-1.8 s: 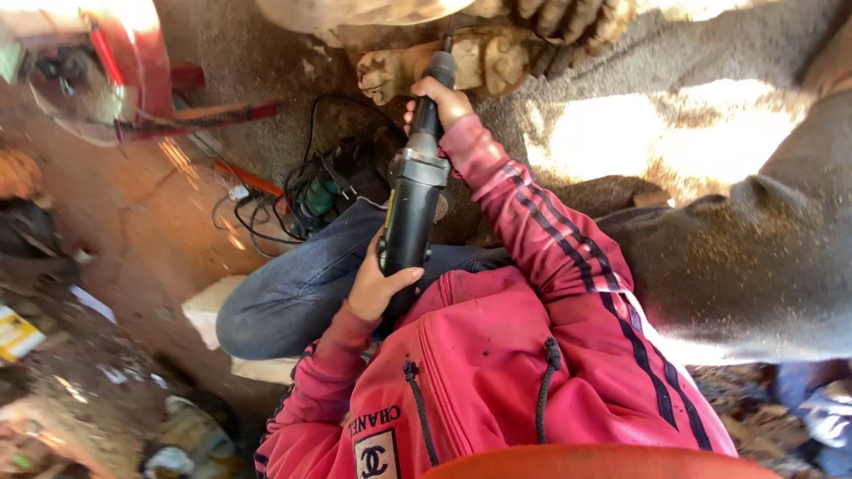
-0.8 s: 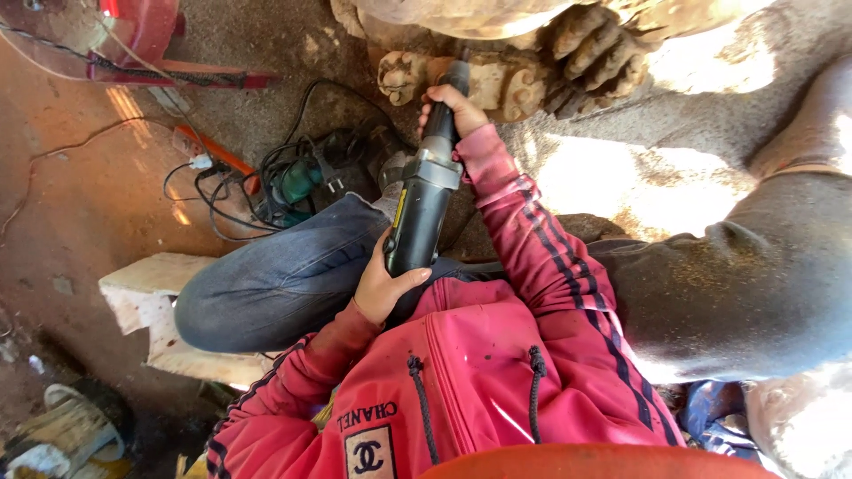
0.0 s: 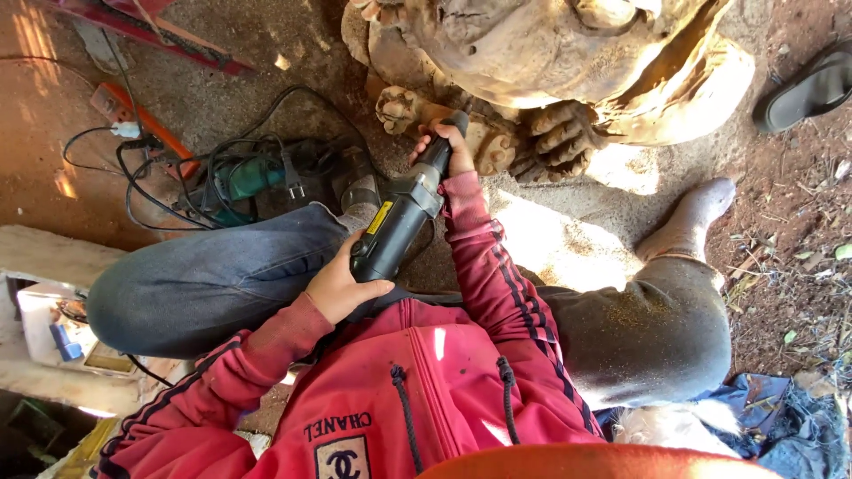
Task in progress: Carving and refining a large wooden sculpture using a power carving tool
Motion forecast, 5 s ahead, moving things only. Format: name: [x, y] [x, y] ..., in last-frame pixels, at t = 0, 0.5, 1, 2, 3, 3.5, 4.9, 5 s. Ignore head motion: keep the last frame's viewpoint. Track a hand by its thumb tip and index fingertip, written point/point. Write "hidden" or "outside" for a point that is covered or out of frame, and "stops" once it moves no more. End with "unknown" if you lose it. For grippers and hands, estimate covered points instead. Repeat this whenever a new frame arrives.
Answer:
black and grey electric die grinder: [410, 210] [413, 209] [415, 204] [410, 198] [400, 195] [404, 181] [383, 190] [384, 190]
left hand: [403, 287]/[371, 230] [416, 286]/[377, 234] [413, 283]/[377, 226] [416, 279]/[381, 227] [387, 271]/[364, 226] [383, 257]/[363, 214] [358, 264]/[342, 219] [357, 265]/[343, 217]
right hand: [439, 125]/[420, 124] [438, 120]/[420, 121] [446, 119]/[426, 120] [433, 114]/[417, 119] [422, 112]/[415, 119] [440, 93]/[433, 102] [419, 106]/[412, 113] [423, 110]/[415, 116]

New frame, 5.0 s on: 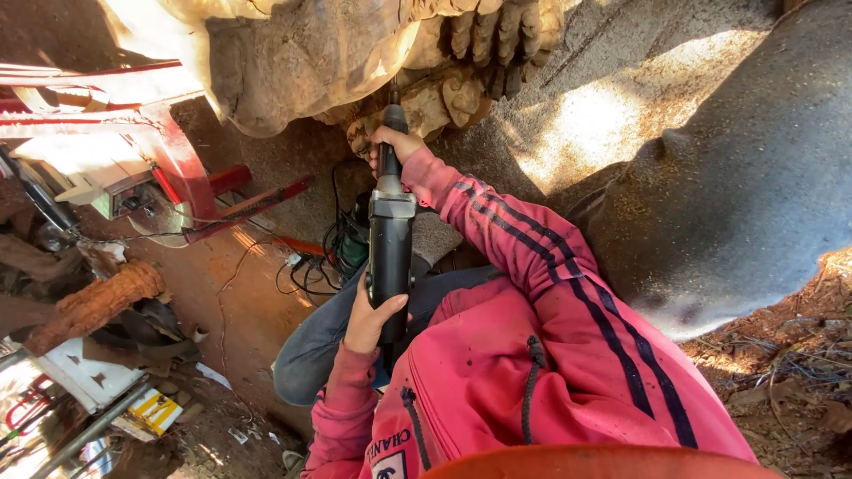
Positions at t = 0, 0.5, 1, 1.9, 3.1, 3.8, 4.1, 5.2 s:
black and grey electric die grinder: [391, 221] [403, 223] [405, 225] [392, 229] [391, 228] [396, 224] [404, 216] [407, 211]
left hand: [405, 296]/[380, 263] [412, 303]/[385, 264] [421, 300]/[390, 263] [419, 298]/[380, 262] [394, 311]/[364, 268] [407, 306]/[377, 266] [412, 303]/[382, 261] [422, 291]/[389, 253]
right hand: [371, 135]/[375, 142] [388, 136]/[396, 143] [386, 141]/[389, 146] [366, 144]/[369, 154] [380, 133]/[378, 137] [380, 133]/[383, 139] [387, 121]/[388, 127] [381, 113]/[384, 122]

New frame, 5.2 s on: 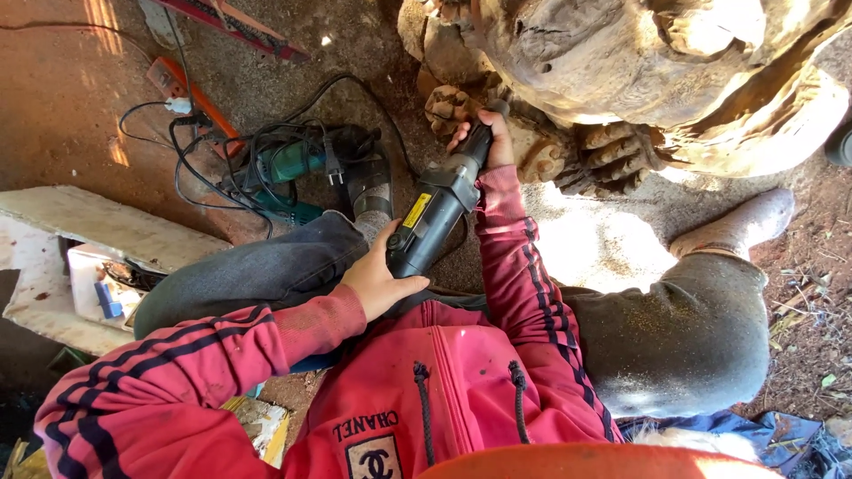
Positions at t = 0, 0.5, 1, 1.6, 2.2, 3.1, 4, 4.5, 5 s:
black and grey electric die grinder: [442, 201] [445, 190] [448, 194] [449, 192] [442, 194] [411, 189] [403, 184] stops
left hand: [432, 282]/[401, 220] [423, 273]/[399, 205] [418, 278]/[400, 211] [429, 279]/[402, 214] [428, 286]/[399, 223] [383, 280]/[362, 207] [374, 279]/[356, 207] [370, 281]/[347, 198] [364, 279]/[347, 198]
right hand: [481, 110]/[470, 114] [497, 109]/[477, 105] [495, 111]/[475, 105] [483, 106]/[470, 109] [469, 111]/[460, 108] [455, 106]/[442, 105] [446, 100]/[436, 101] [446, 105]/[436, 106] [453, 108]/[439, 107]

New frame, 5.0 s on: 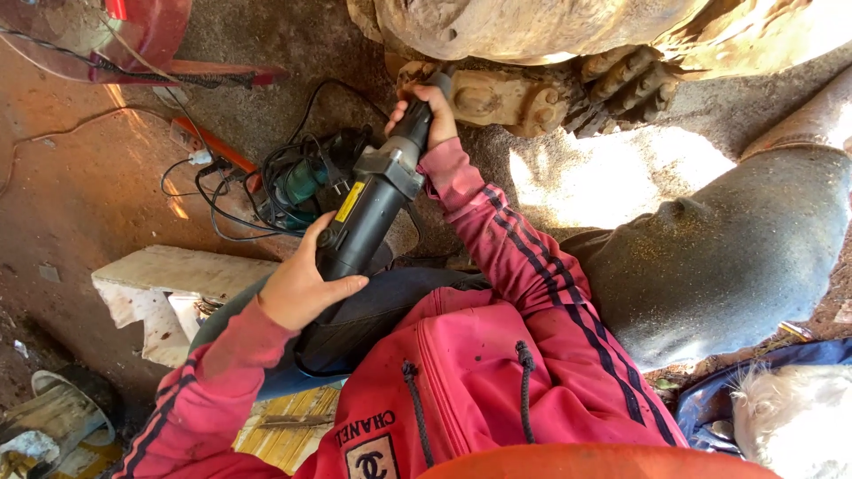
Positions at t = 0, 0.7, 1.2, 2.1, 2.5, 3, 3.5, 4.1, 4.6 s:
black and grey electric die grinder: [382, 185] [383, 186] [385, 188] [391, 188] [393, 191] [398, 190] [404, 192] [422, 196] [428, 202]
left hand: [360, 286]/[329, 213] [357, 286]/[328, 214] [361, 288]/[330, 215] [355, 283]/[337, 204] [370, 291]/[339, 219] [385, 287]/[350, 223] [382, 289]/[354, 218] [409, 284]/[380, 214] [419, 289]/[383, 224]
right hand: [416, 88]/[406, 91] [422, 90]/[412, 94] [422, 91]/[413, 95] [443, 91]/[433, 98] [432, 95]/[425, 98] [423, 86]/[412, 93] [439, 92]/[431, 99] [467, 102]/[456, 107] [460, 105]/[453, 113]

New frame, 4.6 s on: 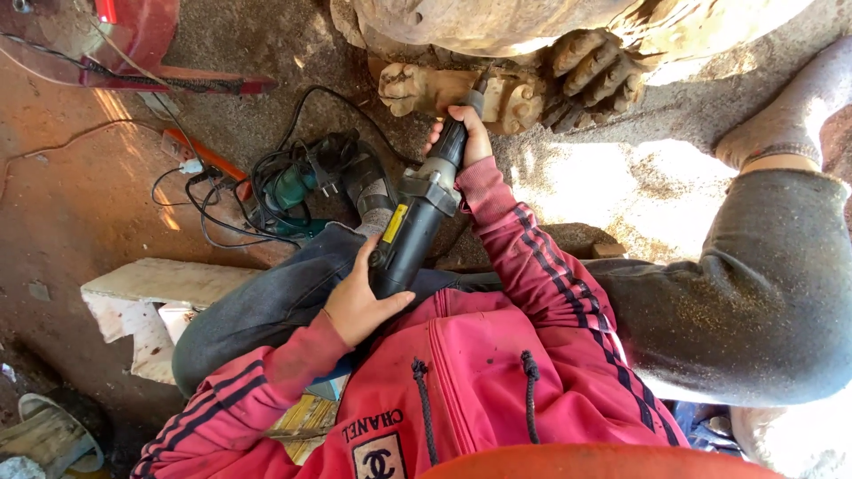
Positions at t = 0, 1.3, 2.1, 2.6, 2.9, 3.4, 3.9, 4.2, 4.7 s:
black and grey electric die grinder: [425, 205] [410, 199] [404, 198] [402, 201] [406, 198] [401, 202] [403, 205] [406, 201] [410, 197]
left hand: [417, 293]/[380, 228] [409, 284]/[370, 222] [393, 290]/[359, 221] [397, 287]/[360, 224] [394, 289]/[360, 221] [400, 288]/[361, 224] [409, 291]/[366, 232] [407, 289]/[365, 228] [410, 285]/[371, 219]
right hand: [454, 106]/[447, 115] [437, 103]/[423, 103] [446, 103]/[431, 100] [433, 105]/[418, 103] [444, 103]/[429, 100] [429, 107]/[419, 106] [424, 108]/[416, 116] [427, 103]/[421, 111] [438, 97]/[429, 104]

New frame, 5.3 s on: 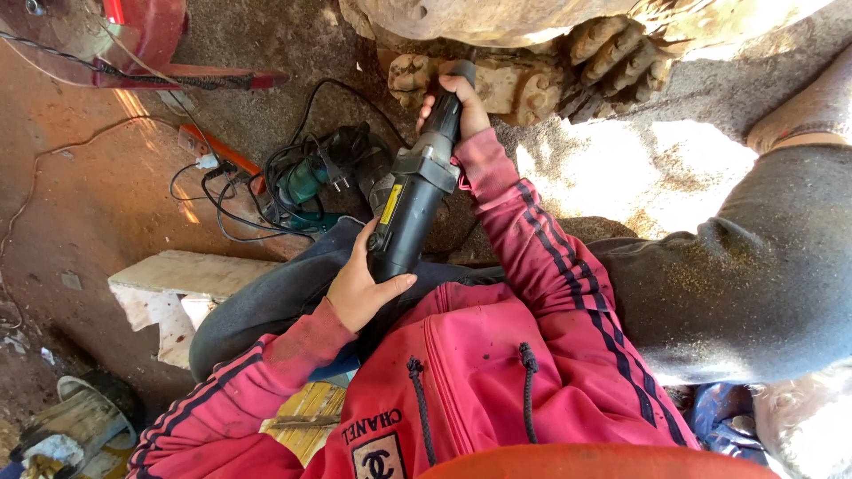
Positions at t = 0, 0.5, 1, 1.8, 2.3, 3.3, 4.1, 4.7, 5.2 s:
left hand: [409, 282]/[376, 219] [410, 282]/[379, 219] [412, 276]/[381, 215] [391, 285]/[368, 213] [390, 288]/[365, 216] [390, 290]/[363, 221] [367, 257]/[364, 175] [372, 255]/[367, 177] [376, 261]/[366, 182]
right hand: [443, 77]/[434, 85] [437, 71]/[430, 81] [440, 71]/[435, 70] [464, 93]/[446, 90] [460, 94]/[442, 91] [450, 95]/[436, 90] [491, 81]/[479, 83] [489, 80]/[480, 70] [484, 81]/[473, 83]

